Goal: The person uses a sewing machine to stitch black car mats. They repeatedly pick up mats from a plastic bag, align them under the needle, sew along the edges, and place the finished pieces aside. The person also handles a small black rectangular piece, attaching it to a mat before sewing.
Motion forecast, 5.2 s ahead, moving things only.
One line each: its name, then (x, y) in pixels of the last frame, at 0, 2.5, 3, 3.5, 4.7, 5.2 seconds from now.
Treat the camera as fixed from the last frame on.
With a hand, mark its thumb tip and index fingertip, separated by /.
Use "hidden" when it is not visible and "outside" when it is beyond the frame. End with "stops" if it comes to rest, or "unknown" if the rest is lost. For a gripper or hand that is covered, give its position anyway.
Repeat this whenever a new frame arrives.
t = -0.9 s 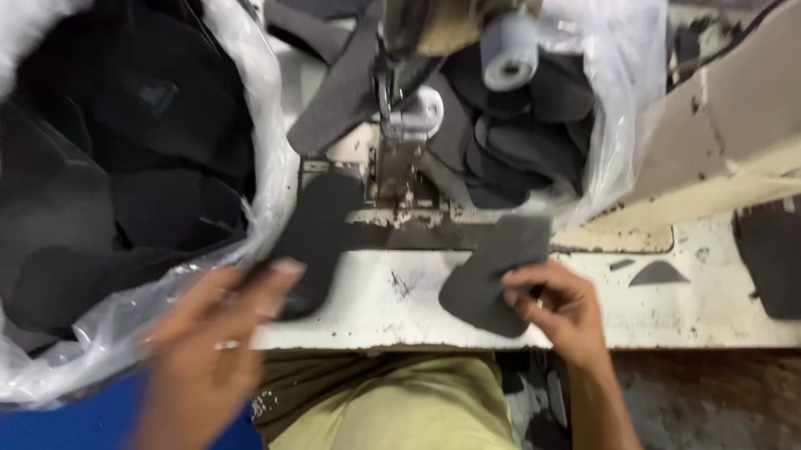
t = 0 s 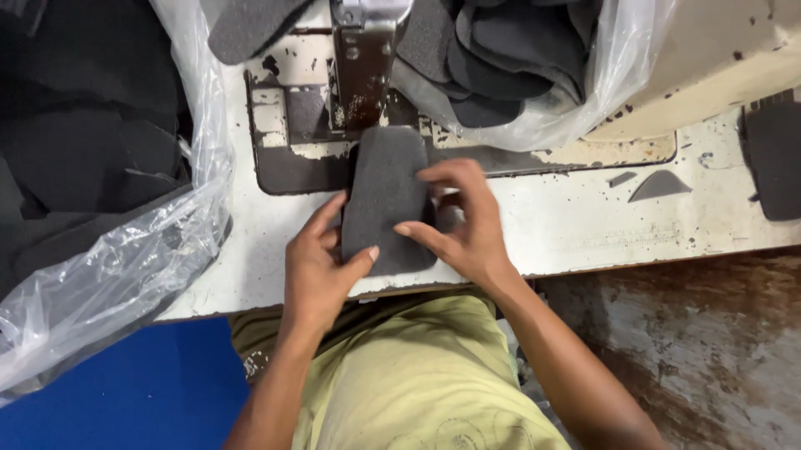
gray foam pad: (386, 200) outside outside outside outside outside
left hand: (377, 253)/(361, 201) (320, 52)/outside outside (299, 110)/(270, 50) outside (467, 101)/(456, 85)

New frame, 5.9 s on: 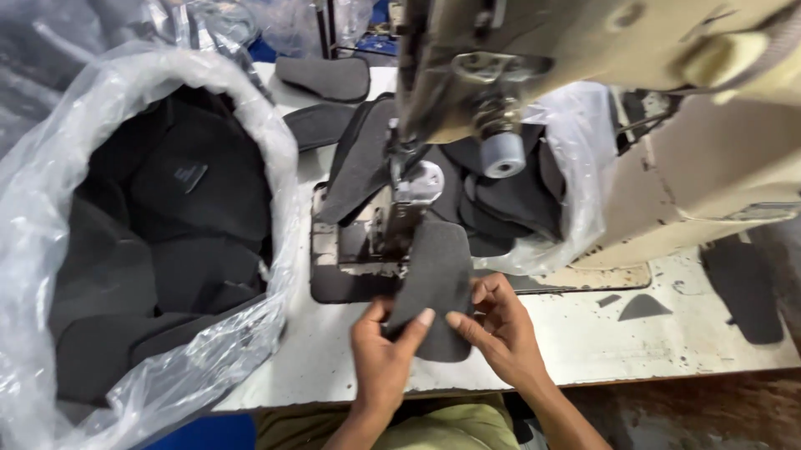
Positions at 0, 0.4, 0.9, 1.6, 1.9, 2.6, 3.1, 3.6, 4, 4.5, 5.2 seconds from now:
gray foam pad: (436, 290) (474, 266) (445, 315) (482, 301) (397, 323) (410, 358) (385, 322) (377, 209) (368, 168) (358, 133) (314, 173)
black fabric piece with logo: (198, 181) (198, 181) (213, 209) (389, 332) (395, 384) (393, 294) (388, 262) hidden hidden hidden hidden
left hand: (420, 313)/(412, 307) (225, 196)/(131, 174) (204, 215)/(173, 204) (374, 366)/(370, 335) (364, 346)/(375, 329) (400, 398)/(361, 338) (405, 360)/(394, 297) (396, 262)/(378, 173) (343, 227)/(376, 148) (333, 195)/(366, 130) (374, 219)/(313, 141)
right hand: (456, 318)/(483, 308) (485, 298)/(475, 280) (463, 340)/(457, 326) (451, 333)/(461, 311) (404, 353)/(401, 315) (416, 327)/(425, 313) (426, 304)/(425, 292) (419, 180)/(429, 178) (679, 164)/(706, 151) (784, 204)/outside (781, 217)/outside

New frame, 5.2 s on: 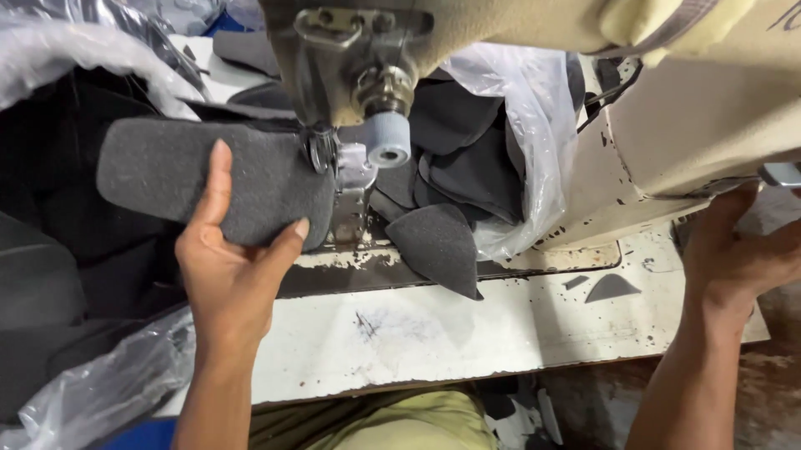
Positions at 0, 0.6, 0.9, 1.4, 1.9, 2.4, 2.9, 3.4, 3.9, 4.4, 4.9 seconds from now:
gray foam pad: (215, 181) (236, 154) (265, 226) (295, 220) (280, 196) (287, 153) (282, 161) stops
gray foam pad: (437, 247) (437, 247) (437, 247) (437, 247) (437, 247) (436, 247) (417, 317) (407, 324) (413, 316) (408, 319) (417, 330)
left hand: (303, 226)/(227, 141) (237, 177)/(143, 122) (249, 269)/(232, 240) (315, 254)/(306, 226) (276, 235)/(223, 217) (279, 110)/(297, 92) (405, 336)/(396, 304) (380, 340)/(367, 325) (145, 245)/(110, 230) (148, 243)/(111, 224) (178, 315)/(160, 306)
right hand: (753, 210)/(785, 187) (747, 214)/(768, 198) (753, 208)/(755, 186) (751, 200)/(746, 180) (775, 204)/(786, 183) (455, 289)/(478, 260) (435, 330)/(435, 297) (426, 324)/(429, 301) (433, 311)/(435, 298) (422, 319)/(423, 304) (426, 330)/(426, 315)

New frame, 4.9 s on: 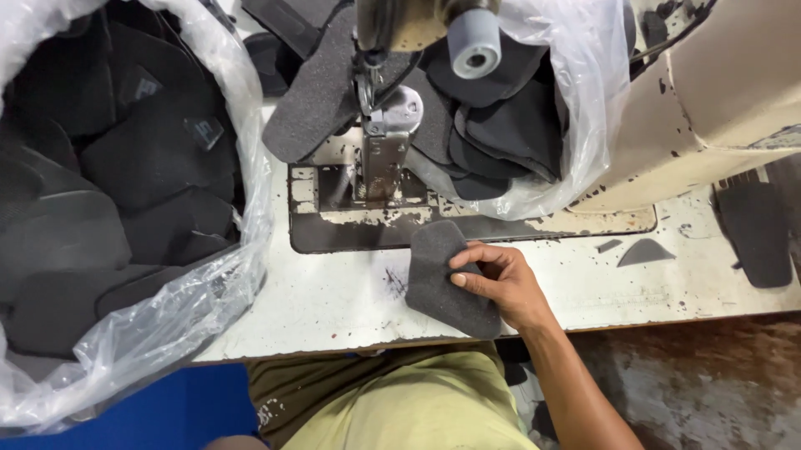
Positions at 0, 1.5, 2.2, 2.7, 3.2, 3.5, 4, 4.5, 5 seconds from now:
gray foam pad: (449, 280) (451, 273) (433, 267) (435, 247) (478, 256) (492, 253) (400, 263) (394, 260) (415, 298)
black fabric piece with logo: (156, 153) (156, 153) (156, 153) (141, 155) (298, 285) (379, 313) (382, 323) (392, 281) (402, 232)
left hand: (205, 266)/(188, 255) (225, 260)/(210, 245) (204, 179)/(176, 141) (207, 184)/(171, 126) (268, 322)/(278, 277) (351, 345)/(359, 306) (378, 289)/(386, 272) (385, 300)/(381, 264) (400, 341)/(389, 283)
right hand: (455, 283)/(455, 269) (451, 282)/(449, 268) (449, 274)/(448, 257) (466, 257)/(463, 244) (497, 254)/(493, 243) (499, 244)/(496, 228) (403, 287)/(394, 250) (396, 288)/(384, 252) (419, 262)/(431, 249)

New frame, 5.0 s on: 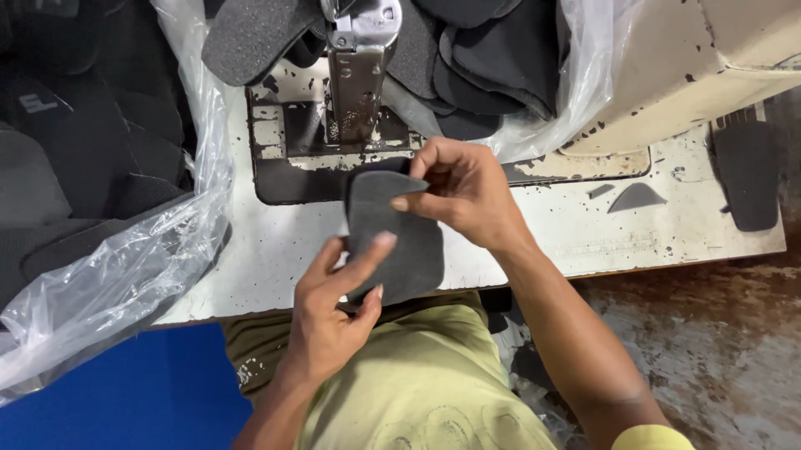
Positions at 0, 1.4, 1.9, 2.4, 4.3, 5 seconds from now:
gray foam pad: (393, 238) outside outside (199, 41) (262, 44) (303, 26)
left hand: (377, 288)/(365, 222) (222, 70)/outside (224, 55)/outside (285, 115)/(251, 24) (278, 76)/(267, 48) (230, 51)/(225, 48)

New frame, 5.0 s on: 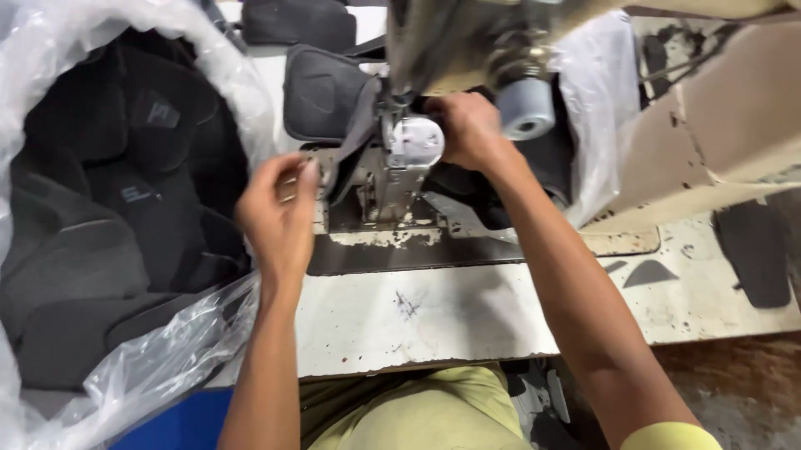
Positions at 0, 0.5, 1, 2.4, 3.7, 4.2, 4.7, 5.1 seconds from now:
gray foam pad: hidden (523, 106) (529, 156) (390, 298) (383, 179) (351, 121) (333, 111) (312, 163)
black fabric piece with logo: (160, 103) (172, 128) (310, 216) (354, 279) (440, 252) hidden hidden hidden
left hand: (309, 163)/(303, 159) (179, 181)/(170, 164) (315, 284)/(300, 281) (388, 343)/(376, 298) (405, 240)/(369, 147) (327, 188)/(356, 118) (330, 179)/(345, 100) (392, 225)/(357, 139)
right hand: (435, 145)/(431, 113) (530, 114)/(565, 102) (528, 167)/(546, 136) (401, 334)/(387, 283) (430, 147)/(448, 131) (774, 207)/(778, 202) unknown

